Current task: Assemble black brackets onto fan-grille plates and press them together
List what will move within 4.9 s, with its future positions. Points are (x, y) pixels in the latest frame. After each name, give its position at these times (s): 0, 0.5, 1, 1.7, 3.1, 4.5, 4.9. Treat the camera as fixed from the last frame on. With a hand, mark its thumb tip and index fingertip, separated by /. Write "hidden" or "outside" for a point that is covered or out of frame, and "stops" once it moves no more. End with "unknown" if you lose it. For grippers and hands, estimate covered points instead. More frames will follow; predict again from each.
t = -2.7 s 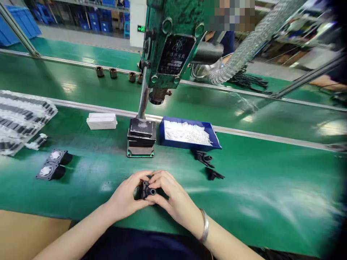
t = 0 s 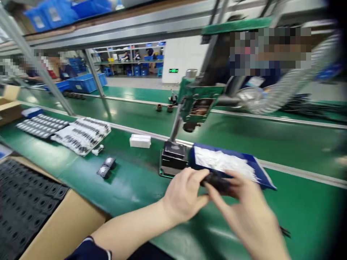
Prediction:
black fan-grille plate: (213, 183) (294, 213) outside stops
black bracket: (220, 181) (310, 212) outside stops
black fan-grille plate: (104, 171) (101, 171) (160, 190) (181, 198) (182, 204) (175, 201) (172, 150)
black bracket: (284, 232) (284, 232) hidden hidden (201, 197) (187, 191) (180, 142)
left hand: (212, 195)/(207, 170) (113, 171)/(95, 155) (169, 198)/(166, 175) (186, 204)/(184, 180) (185, 209)/(184, 185) (185, 210)/(183, 186) (180, 157)/(178, 145)

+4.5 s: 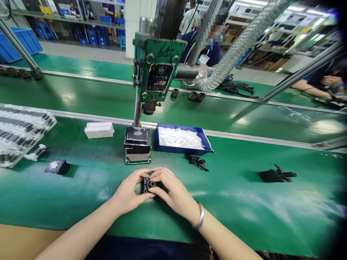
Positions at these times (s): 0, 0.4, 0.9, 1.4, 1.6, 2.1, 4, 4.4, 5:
black fan-grille plate: (143, 187) (133, 140) (137, 130) (137, 129) (139, 134) (202, 169) hidden hidden hidden
black bracket: (150, 184) (136, 133) (140, 123) (142, 122) (145, 127) (211, 167) hidden hidden hidden
left hand: (152, 194)/(149, 172) (141, 148)/(138, 133) (146, 131)/(141, 119) (145, 130)/(140, 120) (148, 135)/(144, 124) (201, 174)/(200, 158) unknown
right hand: (150, 190)/(151, 186) (199, 97)/(206, 74) unknown

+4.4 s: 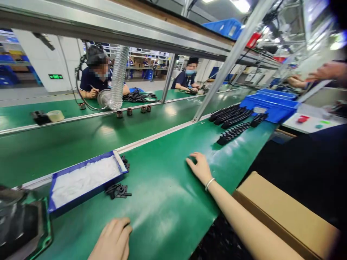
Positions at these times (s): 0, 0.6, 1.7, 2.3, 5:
left hand: (122, 238)/(131, 233) outside outside outside outside
right hand: (184, 157)/(187, 155) (122, 178)/(117, 163) outside outside unknown

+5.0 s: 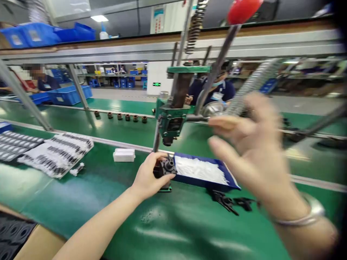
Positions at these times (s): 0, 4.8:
black fan-grille plate: (165, 169) (202, 153)
black bracket: (169, 164) (211, 149)
right hand: (210, 140)/(238, 101) (82, 206)/(80, 205)

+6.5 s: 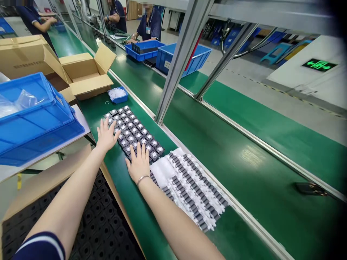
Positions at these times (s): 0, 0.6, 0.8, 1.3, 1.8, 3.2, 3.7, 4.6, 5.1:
double row of fan-grille plates: (125, 142) (126, 140) (126, 140) (120, 142) (116, 145) (132, 195) (148, 221) outside outside
left hand: (121, 130)/(116, 121) (126, 113)/(119, 109) (125, 114)/(120, 110) (121, 116)/(117, 111) (117, 121)/(113, 115) (134, 168)/(127, 158) (148, 204)/(138, 188) unknown
right hand: (126, 158)/(132, 145) (129, 156)/(134, 144) (129, 155)/(134, 144) (125, 158)/(130, 146) (120, 164)/(126, 152) (150, 254)/(154, 227) outside unknown

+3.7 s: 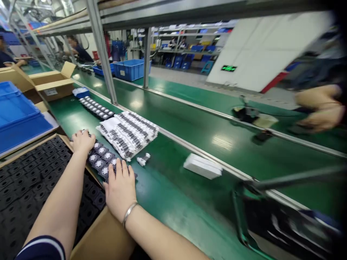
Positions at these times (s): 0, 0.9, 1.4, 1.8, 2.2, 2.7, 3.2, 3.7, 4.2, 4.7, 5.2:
double row of fan-grille plates: (102, 160) outside outside outside outside outside outside outside outside outside outside
right hand: (104, 182)/(111, 164) outside outside outside outside outside outside outside outside outside outside

